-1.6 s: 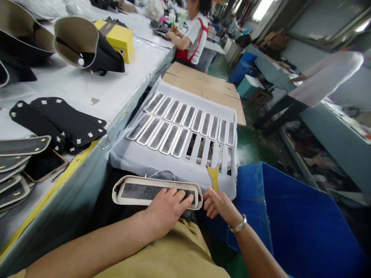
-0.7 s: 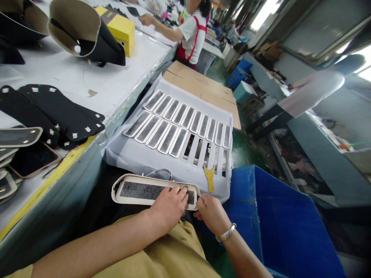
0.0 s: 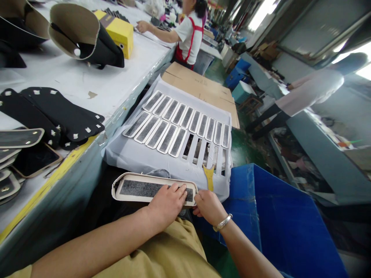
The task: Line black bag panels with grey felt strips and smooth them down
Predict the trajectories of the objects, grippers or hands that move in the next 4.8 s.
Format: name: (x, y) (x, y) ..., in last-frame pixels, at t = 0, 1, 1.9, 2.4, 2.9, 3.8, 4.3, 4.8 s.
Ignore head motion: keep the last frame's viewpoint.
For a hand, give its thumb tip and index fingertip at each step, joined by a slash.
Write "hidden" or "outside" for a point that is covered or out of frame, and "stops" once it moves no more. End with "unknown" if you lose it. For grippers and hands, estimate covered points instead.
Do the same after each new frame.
black bag with grey felt-lined panel: (154, 190) (154, 189) (155, 189) (155, 190) (162, 192) stops
left hand: (183, 201)/(187, 193) (183, 201)/(187, 193) (182, 200)/(188, 192) (181, 202)/(188, 193) (132, 179)/(130, 171) (121, 180)/(118, 192) (115, 179)/(115, 185) (122, 183)/(117, 184)
right hand: (195, 204)/(192, 204) (198, 192)/(194, 200) (195, 192)/(195, 196) (192, 193)/(195, 197) (190, 193)/(193, 199) unknown

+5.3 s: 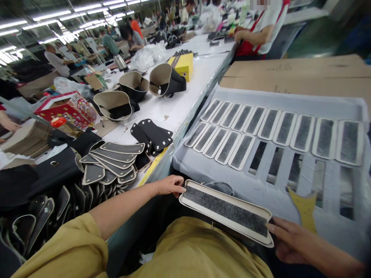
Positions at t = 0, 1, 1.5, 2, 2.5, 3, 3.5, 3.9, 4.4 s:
black bag with grey felt-lined panel: (223, 209) (217, 208) (220, 213) (224, 216) (223, 220) (220, 225) (220, 215) (222, 222) (218, 212)
left hand: (186, 193)/(178, 188) (187, 190)/(178, 189) (218, 202)/(224, 194) (244, 211)/(250, 216) (245, 215)/(246, 218) (238, 221)/(248, 220) (234, 208)/(243, 208) (238, 213)/(245, 211) (217, 199)/(228, 200)
right hand: (268, 238)/(267, 234) (263, 222)/(274, 235) (270, 218)/(265, 213) (269, 218)/(271, 223) (266, 224)/(271, 229) (267, 234)/(261, 228) (263, 219)/(250, 210) (265, 229)/(252, 217) (249, 206)/(245, 208)

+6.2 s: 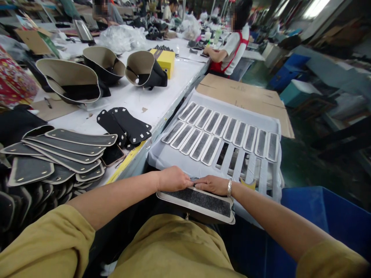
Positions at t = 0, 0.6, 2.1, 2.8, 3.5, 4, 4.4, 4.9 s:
left hand: (187, 186)/(188, 187) (173, 181)/(180, 185) (165, 179)/(172, 181) (171, 181)/(172, 181) (218, 222)/(216, 222) (220, 222)/(219, 222) (219, 221)/(218, 225) (218, 216)/(217, 220)
right hand: (195, 187)/(188, 185) (191, 184)/(184, 183) (168, 179)/(171, 185) (207, 190)/(198, 184) (234, 225)/(230, 224) (236, 226)/(229, 224) (234, 228)/(230, 225) (233, 224)/(230, 226)

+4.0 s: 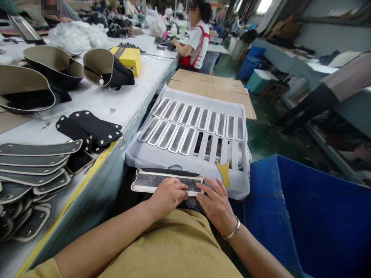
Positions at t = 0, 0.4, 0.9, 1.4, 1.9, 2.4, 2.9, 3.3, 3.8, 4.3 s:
left hand: (188, 197)/(188, 198) (188, 197)/(188, 201) (187, 193)/(186, 197) (187, 192)/(186, 191) (186, 190)/(186, 189) (177, 196)/(173, 194) (179, 190)/(175, 191) (162, 191)/(161, 190) (162, 188)/(159, 190) (144, 189)/(141, 189)
right hand: (200, 197)/(196, 197) (201, 199)/(198, 198) (199, 196)/(197, 199) (199, 194)/(197, 193) (194, 211)/(186, 200) (192, 211)/(185, 196) (186, 207)/(182, 193) (184, 207)/(181, 194) (177, 205)/(173, 193) (167, 201)/(164, 190)

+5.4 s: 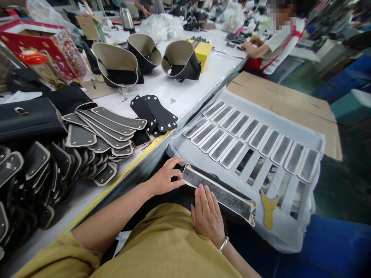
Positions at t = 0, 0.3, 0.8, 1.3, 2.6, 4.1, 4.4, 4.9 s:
black bag with grey felt-lined panel: (216, 192) (215, 191) (214, 192) (216, 196) (212, 194) (214, 196) (214, 196) (212, 198)
yellow plastic scraper: (269, 209) (269, 209) (269, 209) (269, 209) (269, 209) (272, 209) (276, 207) (275, 238)
left hand: (182, 182)/(180, 183) (182, 181)/(181, 182) (179, 179)/(182, 169) (188, 185)/(194, 169) (191, 194)/(203, 176) (247, 237)/(266, 223) stops
right hand: (194, 204)/(195, 190) (191, 201)/(192, 187) (183, 193)/(182, 179) (222, 229)/(227, 210) (226, 218)/(231, 191) (272, 210)/(276, 213) (275, 207)/(275, 209) (290, 236)/(286, 254)

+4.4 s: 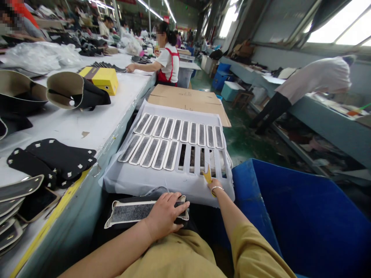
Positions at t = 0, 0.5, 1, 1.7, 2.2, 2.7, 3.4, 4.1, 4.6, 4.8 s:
yellow plastic scraper: (209, 178) (203, 209) (198, 205) (195, 200) (195, 199) (193, 199) (192, 205) (206, 205) (195, 193) (172, 190)
left hand: (182, 227)/(190, 203) (180, 229)/(189, 205) (179, 225)/(181, 187) (182, 221)/(180, 188) (180, 222)/(181, 183) (181, 225)/(179, 189) (182, 230)/(174, 191) (181, 228)/(179, 197) (169, 232)/(171, 203) (95, 200)/(107, 186)
right hand: (206, 180)/(208, 181) (203, 202)/(208, 216) (188, 190)/(193, 201) (186, 185)/(191, 195) (185, 185)/(189, 193) (181, 188)/(188, 194) (180, 192)/(186, 199) (201, 192)/(203, 207) (186, 181)/(189, 194) (161, 182)/(168, 188)

